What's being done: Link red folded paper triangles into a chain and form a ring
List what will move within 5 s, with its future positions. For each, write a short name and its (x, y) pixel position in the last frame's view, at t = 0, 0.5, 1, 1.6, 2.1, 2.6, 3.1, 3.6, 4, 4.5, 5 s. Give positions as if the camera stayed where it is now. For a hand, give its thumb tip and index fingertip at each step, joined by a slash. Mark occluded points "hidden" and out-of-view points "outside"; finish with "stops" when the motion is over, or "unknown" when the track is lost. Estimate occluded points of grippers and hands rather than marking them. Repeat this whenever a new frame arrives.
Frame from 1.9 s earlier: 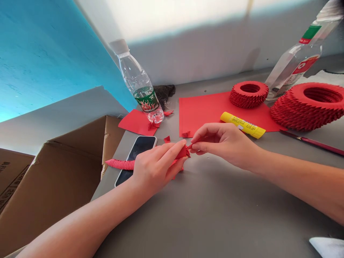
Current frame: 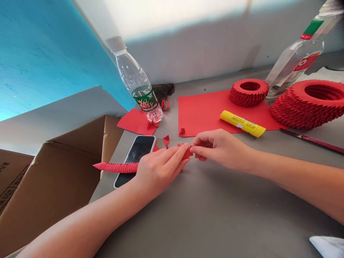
left hand: (185, 160)/(189, 146) (183, 159)/(188, 146) (174, 149)/(178, 135) (178, 152)/(181, 139) (178, 154)/(183, 143) (181, 156)/(186, 146) (181, 155)/(186, 144) (184, 159)/(189, 148) (175, 150)/(179, 136) (177, 151)/(182, 139) (177, 154)/(183, 137)
right hand: (193, 150)/(194, 156) (189, 151)/(190, 156) (192, 150)/(185, 149) (193, 149)/(188, 151) (192, 148)/(186, 147) (192, 152)/(187, 153) (192, 147)/(192, 151) (191, 152)/(192, 158) (183, 179)/(179, 170) (203, 171)/(197, 176) (198, 174)/(197, 177)

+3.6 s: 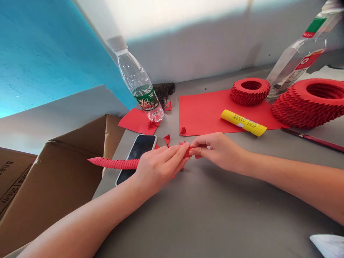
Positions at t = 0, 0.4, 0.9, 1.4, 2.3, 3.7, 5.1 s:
red folded paper triangle: (181, 167) (181, 167) hidden hidden (190, 146) (187, 146) hidden
left hand: (185, 157)/(190, 147) (176, 149)/(179, 136) (177, 150)/(182, 138) (178, 153)/(183, 136) (177, 154)/(183, 140) (180, 155)/(185, 142) (184, 159)/(189, 145)
right hand: (192, 151)/(193, 156) (183, 178)/(180, 169) (204, 170)/(197, 175) (199, 173)/(198, 175) (199, 146)/(193, 146) (193, 150)/(188, 151) (192, 150)/(191, 156)

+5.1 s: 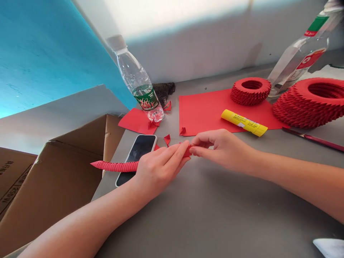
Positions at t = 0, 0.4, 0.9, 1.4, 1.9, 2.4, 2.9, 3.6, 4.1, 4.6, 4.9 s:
red folded paper triangle: hidden (190, 152) (193, 155) (204, 173) (206, 172) (198, 155) (195, 148) (189, 148) hidden hidden hidden
left hand: (184, 158)/(190, 144) (180, 153)/(185, 139) (180, 152)/(184, 139) (181, 152)/(184, 140) (180, 153)/(184, 143) (178, 155)/(183, 143) (178, 156)/(183, 144) (181, 159)/(188, 147) (183, 160)/(190, 150) (184, 159)/(189, 147) (188, 162)/(193, 152)
right hand: (193, 150)/(192, 155) (195, 143)/(193, 148) (198, 152)/(192, 156) (203, 165)/(195, 168) (208, 176)/(211, 178) (202, 151)/(198, 157) (202, 151)/(200, 150) (197, 151)/(191, 154) (196, 153)/(192, 154) (196, 148)/(195, 153) (196, 155)/(197, 161)

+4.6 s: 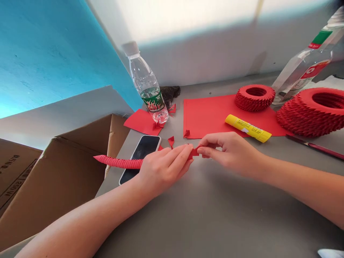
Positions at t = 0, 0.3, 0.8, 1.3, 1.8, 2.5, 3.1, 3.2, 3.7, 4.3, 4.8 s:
red folded paper triangle chain: (135, 164) (140, 165) (139, 163) (237, 177) hidden (282, 120) (195, 98) (194, 101) (217, 127) (268, 182) (271, 197)
left hand: (187, 161)/(193, 149) (191, 164)/(196, 154) (193, 168)/(197, 138) (217, 173)/(212, 177) unknown
right hand: (200, 150)/(198, 155) (199, 157)/(200, 163) (214, 155)/(217, 158) unknown

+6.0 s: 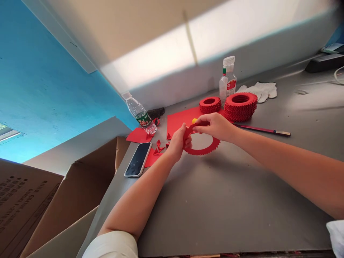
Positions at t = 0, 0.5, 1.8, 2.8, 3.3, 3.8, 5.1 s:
red folded paper triangle chain: (202, 152) (202, 154) (195, 146) stops
left hand: (186, 123)/(190, 135) (190, 126)/(188, 136) (186, 124)/(184, 139) stops

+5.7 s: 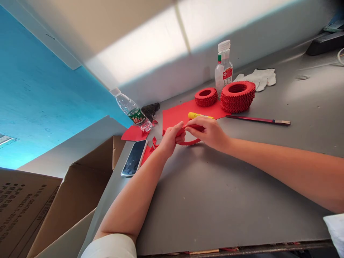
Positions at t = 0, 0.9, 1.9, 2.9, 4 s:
red folded paper triangle chain: (189, 143) (191, 148) (190, 150) (188, 132) (163, 126)
left hand: (183, 122)/(179, 136) (186, 122)/(182, 137) (183, 119)/(185, 134) (188, 123)/(190, 138) (153, 115)/(164, 120)

